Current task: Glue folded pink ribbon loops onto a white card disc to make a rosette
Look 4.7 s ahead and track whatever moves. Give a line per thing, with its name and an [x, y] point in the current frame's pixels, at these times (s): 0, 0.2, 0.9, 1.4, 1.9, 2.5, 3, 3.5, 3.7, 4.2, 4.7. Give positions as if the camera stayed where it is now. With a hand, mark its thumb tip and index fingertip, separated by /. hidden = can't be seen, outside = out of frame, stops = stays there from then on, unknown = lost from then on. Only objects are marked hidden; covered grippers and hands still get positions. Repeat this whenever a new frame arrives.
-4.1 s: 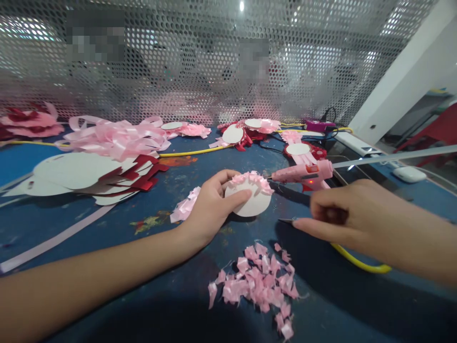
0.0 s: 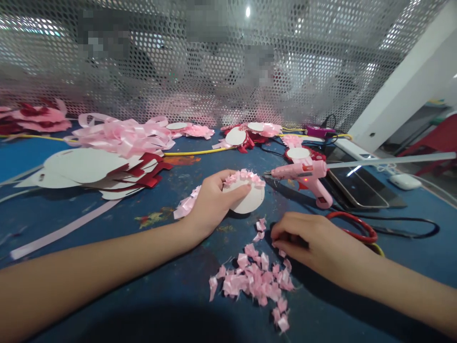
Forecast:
white card disc with pink ribbon loops: [244, 192] [246, 194] [256, 212] [251, 201] [256, 209] [251, 201] [253, 205] [254, 205] [253, 204] [255, 205] [256, 206]
folded pink ribbon loop: [275, 245] [275, 244] [276, 208] hidden hidden hidden hidden hidden hidden hidden hidden
folded pink ribbon loop: [283, 253] [283, 253] [283, 253] [282, 257] [282, 215] hidden hidden hidden hidden hidden hidden
left hand: [255, 186]/[249, 184] [255, 188]/[246, 177] [268, 207]/[251, 181] [262, 196]/[243, 177] [268, 203]/[249, 183] [262, 195]/[244, 179] [265, 199]/[246, 181] [266, 199]/[248, 182] [265, 198]/[247, 181] [268, 200]/[247, 183] [268, 201]/[247, 185]
right hand: [278, 241]/[277, 247] [279, 240]/[281, 248] [280, 209]/[284, 216] [289, 259]/[288, 261] [288, 215]/[287, 222] [291, 221]/[292, 226] [279, 213]/[282, 220] [278, 212]/[284, 216] [278, 212]/[281, 215] [278, 212]/[282, 220] [279, 208]/[290, 215]

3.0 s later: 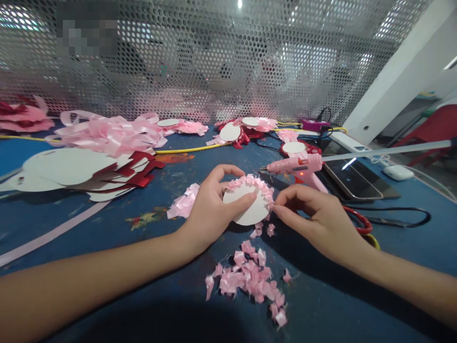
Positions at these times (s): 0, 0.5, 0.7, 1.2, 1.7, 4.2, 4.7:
white card disc with pink ribbon loops: [248, 202] [249, 202] [248, 200] [250, 202] [251, 203] [239, 189] [239, 187]
left hand: [260, 195]/[241, 177] [262, 196]/[243, 178] [261, 194]/[241, 178] [263, 197]/[242, 180] [264, 197]/[241, 182] [245, 180]/[228, 170] [245, 178]/[228, 168]
right hand: [275, 209]/[278, 216] [273, 208]/[280, 212] [274, 208]/[277, 211] [274, 208]/[278, 216] [275, 204]/[286, 211] unknown

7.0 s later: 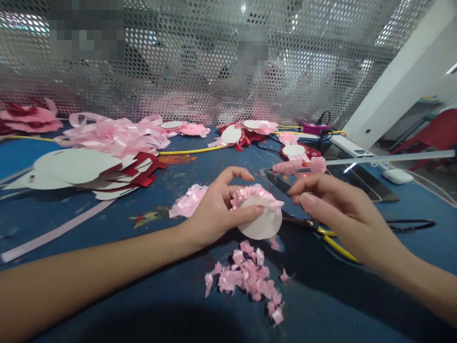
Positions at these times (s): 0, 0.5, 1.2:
white card disc with pink ribbon loops: [258, 212] [253, 197] [252, 202]
folded pink ribbon loop: [274, 244] [274, 221] [282, 197]
left hand: [268, 211]/[250, 185] [260, 192]/[240, 173] [262, 198]/[242, 181]
right hand: [292, 203]/[288, 201] [275, 221]/[267, 212] [287, 200]/[287, 201]

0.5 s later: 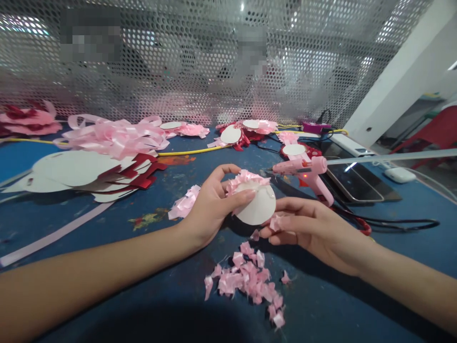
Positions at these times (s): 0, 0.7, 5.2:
white card disc with pink ribbon loops: [253, 198] [252, 203] [242, 189]
folded pink ribbon loop: [275, 223] [283, 198] hidden
left hand: [260, 193]/[240, 174] [262, 199]/[242, 182] [246, 184]/[232, 169]
right hand: [275, 222]/[268, 213] [288, 201]/[288, 202] [301, 181]/[320, 195]

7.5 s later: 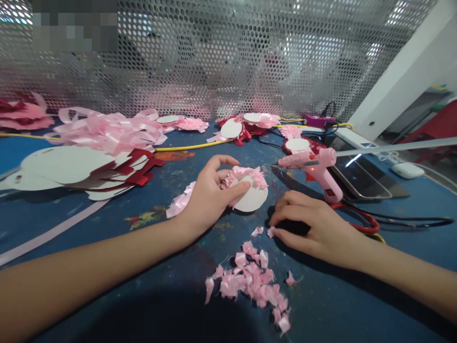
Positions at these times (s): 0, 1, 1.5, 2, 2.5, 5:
white card disc with pink ribbon loops: [247, 190] [255, 201] [254, 201] [257, 206] [251, 193] [243, 182]
folded pink ribbon loop: [271, 232] [276, 206] [275, 205] [278, 206] hidden hidden
left hand: [254, 184]/[237, 167] [264, 197]/[248, 177] [264, 197]/[247, 177] [268, 202]/[252, 182] [258, 193]/[249, 176] [248, 177]/[241, 176]
right hand: [276, 230]/[272, 231] [285, 206]/[283, 210] [282, 211]/[280, 210] [285, 211]/[283, 213] [334, 205]/[367, 209] unknown

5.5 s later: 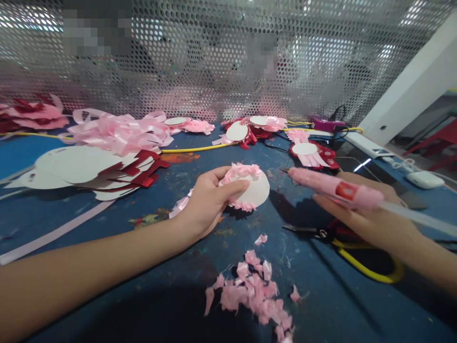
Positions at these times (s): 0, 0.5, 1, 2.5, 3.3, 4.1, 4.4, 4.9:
white card disc with pink ribbon loops: [248, 187] [248, 189] [249, 190] [256, 199] [259, 204] [252, 195] [253, 196] [255, 198]
folded pink ribbon loop: [261, 239] [261, 239] [261, 239] [263, 244] [283, 210] hidden hidden hidden
folded pink ribbon loop: hidden [267, 270] [267, 270] [267, 270] [267, 270] [266, 268] [270, 240] [289, 227]
left hand: [255, 183]/[250, 177] [256, 184]/[252, 181] [258, 187]/[254, 183] [265, 199]/[261, 191] [267, 203]/[263, 195] [260, 192]/[255, 187] stops

